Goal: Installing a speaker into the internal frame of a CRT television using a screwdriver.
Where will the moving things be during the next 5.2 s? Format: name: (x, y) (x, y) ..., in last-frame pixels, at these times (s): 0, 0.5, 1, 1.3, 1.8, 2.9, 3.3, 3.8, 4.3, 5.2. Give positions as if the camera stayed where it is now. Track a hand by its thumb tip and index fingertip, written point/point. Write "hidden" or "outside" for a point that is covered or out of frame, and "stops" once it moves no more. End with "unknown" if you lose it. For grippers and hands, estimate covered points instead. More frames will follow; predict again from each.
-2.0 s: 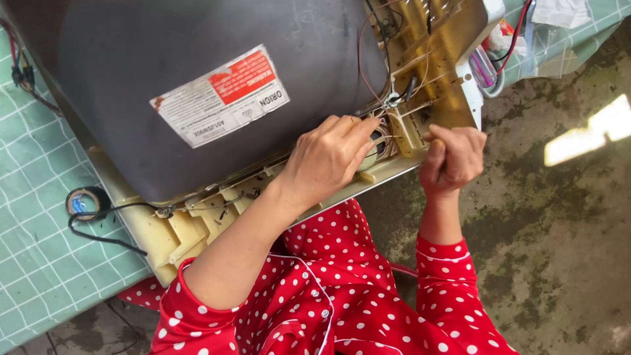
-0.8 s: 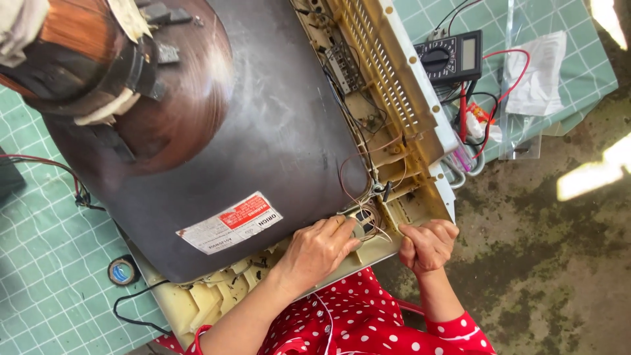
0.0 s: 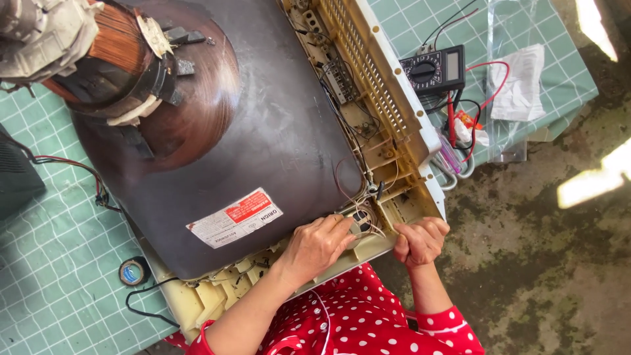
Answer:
left hand: (354, 235)/(351, 219) (345, 235)/(345, 223) (263, 310)/(266, 301) (234, 304)/(232, 292) (223, 287)/(215, 278) (232, 286)/(223, 282) (234, 287)/(227, 280) (237, 291)/(229, 285) (240, 296)/(230, 290) (230, 303)/(230, 291)
right hand: (400, 235)/(394, 223) (406, 235)/(398, 222) (401, 234)/(394, 225) (401, 237)/(394, 230) (405, 223)/(393, 220) (416, 219)/(402, 207) (405, 222)/(397, 215) (410, 222)/(399, 212) (410, 221)/(400, 211) (397, 239)/(392, 230)

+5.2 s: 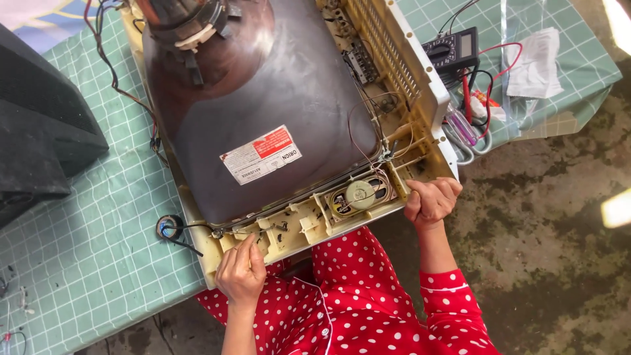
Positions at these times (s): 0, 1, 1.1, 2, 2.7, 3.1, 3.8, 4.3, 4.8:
left hand: (251, 244)/(252, 234) (251, 244)/(253, 234) (252, 244)/(254, 234) (252, 247)/(254, 238) (250, 256)/(254, 247) (253, 249)/(257, 240) (256, 244)/(256, 236) (262, 240)/(260, 231) (261, 238)/(259, 230)
right hand: (414, 189)/(409, 182) (417, 187)/(411, 179) (417, 186)/(412, 179) (413, 185)/(408, 179) (417, 192)/(409, 184) (416, 194)/(410, 186) (412, 185)/(404, 180) (482, 143)/(497, 129) (454, 136)/(468, 121)

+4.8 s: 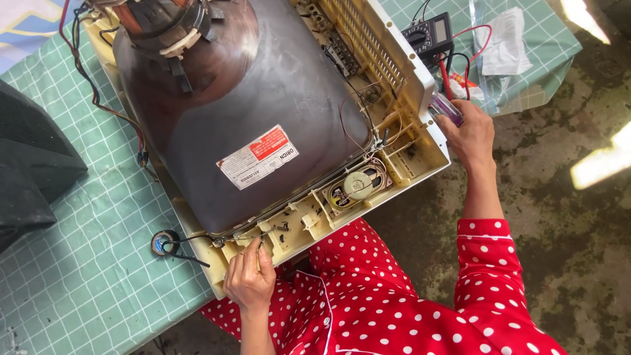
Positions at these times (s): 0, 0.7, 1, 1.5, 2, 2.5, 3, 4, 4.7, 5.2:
open CRT television with cream frame: (261, 104) (261, 104) (261, 104) (261, 104) (261, 104) (261, 104) (261, 104) (276, 116) (270, 122) (268, 123)
roll of black electrical tape: (165, 243) (165, 243) (165, 243) (165, 243) (165, 243) (175, 234) (129, 245) (124, 277) stops
purple-handled screwdriver: (443, 106) (521, 95) (459, 70) (470, 53) (479, 127) (485, 178) (485, 176) (470, 189) (461, 250) (456, 252)
left hand: (259, 247)/(256, 239) (259, 247)/(256, 239) (260, 247)/(257, 239) (261, 246)/(257, 238) (246, 267)/(239, 260) (195, 235)/(164, 228) (148, 241)/(116, 239) (254, 285)/(235, 268) (192, 286)/(182, 276) (190, 282)/(163, 291)
right hand: (441, 119)/(452, 103) (562, 108)/(560, 103) (481, 62)/(498, 48) (505, 34)/(507, 33) unknown

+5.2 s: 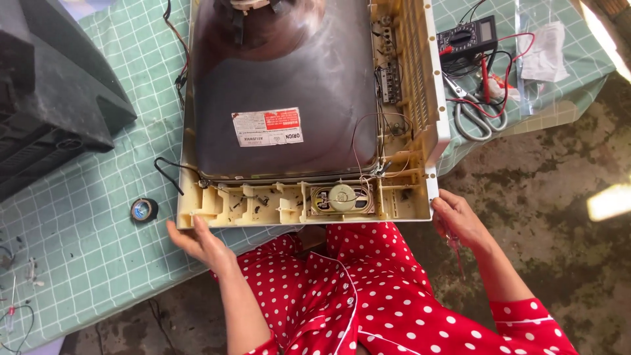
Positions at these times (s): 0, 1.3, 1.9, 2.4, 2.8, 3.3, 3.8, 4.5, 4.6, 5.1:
open CRT television with cream frame: (301, 84) (268, 101) (278, 97) stops
purple-handled screwdriver: (454, 243) (387, 226) (495, 176) (403, 88) (380, 95) (377, 98) (375, 99) (372, 100) (371, 100) (378, 97)
left hand: (198, 216)/(171, 221) (162, 209)/(122, 195) (227, 212)/(197, 204) (305, 193)/(287, 180) (307, 188)/(295, 175) (307, 188)/(303, 176) stops
right hand: (434, 200)/(430, 209) (376, 238)/(380, 237) (514, 181)/(507, 178) (423, 63)/(431, 53) (361, 108)/(365, 102) (359, 111)/(363, 106) (356, 109)/(361, 101) (354, 111)/(358, 103) (353, 111)/(358, 103) (357, 107)/(363, 99)

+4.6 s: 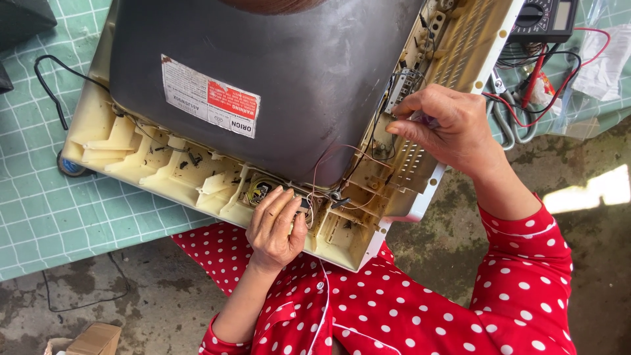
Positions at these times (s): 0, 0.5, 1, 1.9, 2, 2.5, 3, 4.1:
purple-handled screwdriver: (419, 117) (430, 116) (453, 141) (530, 202) (518, 210) (517, 243) (509, 247) (499, 270)
small dark screw: hidden hidden hidden (361, 198) (359, 205) (359, 242) (357, 244) (351, 251)
left hand: (302, 212)/(301, 196) (300, 213)/(300, 197) (296, 214)/(289, 200) (366, 221)/(371, 173) (364, 213)/(375, 183) (361, 240)/(364, 234) (359, 238)/(361, 231) (349, 229)/(352, 221)
right hand: (389, 125)/(399, 115) (396, 120)/(407, 111) (454, 135)/(463, 122) outside outside outside outside outside

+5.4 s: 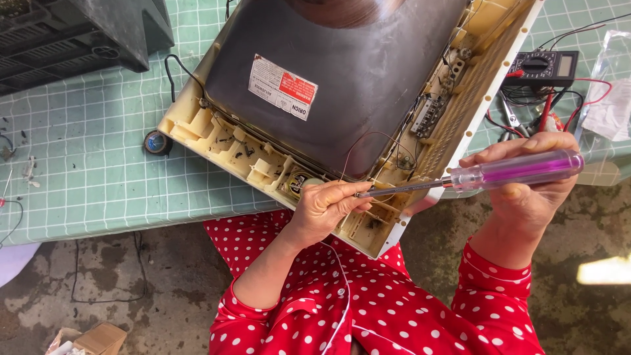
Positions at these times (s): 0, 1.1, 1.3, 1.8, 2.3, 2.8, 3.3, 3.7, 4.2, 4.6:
purple-handled screwdriver: (478, 177) (470, 190) (470, 184) (488, 170) (528, 78) (490, 58) (477, 62) stops
left hand: (364, 203)/(370, 185) (358, 199)/(361, 183) (357, 193)/(360, 178) (357, 190)/(352, 159) (295, 176)/(285, 160) (303, 171)/(296, 155) (302, 172)/(297, 156) (302, 171)/(298, 157) stops
right hand: (506, 191)/(536, 150) (494, 210)/(534, 173) (490, 200)/(528, 167) (520, 187)/(554, 149) (511, 76)/(571, 55) (468, 67)/(499, 44) (455, 71)/(485, 47) (453, 72)/(481, 48) (452, 74)/(479, 49) (458, 70)/(478, 46)

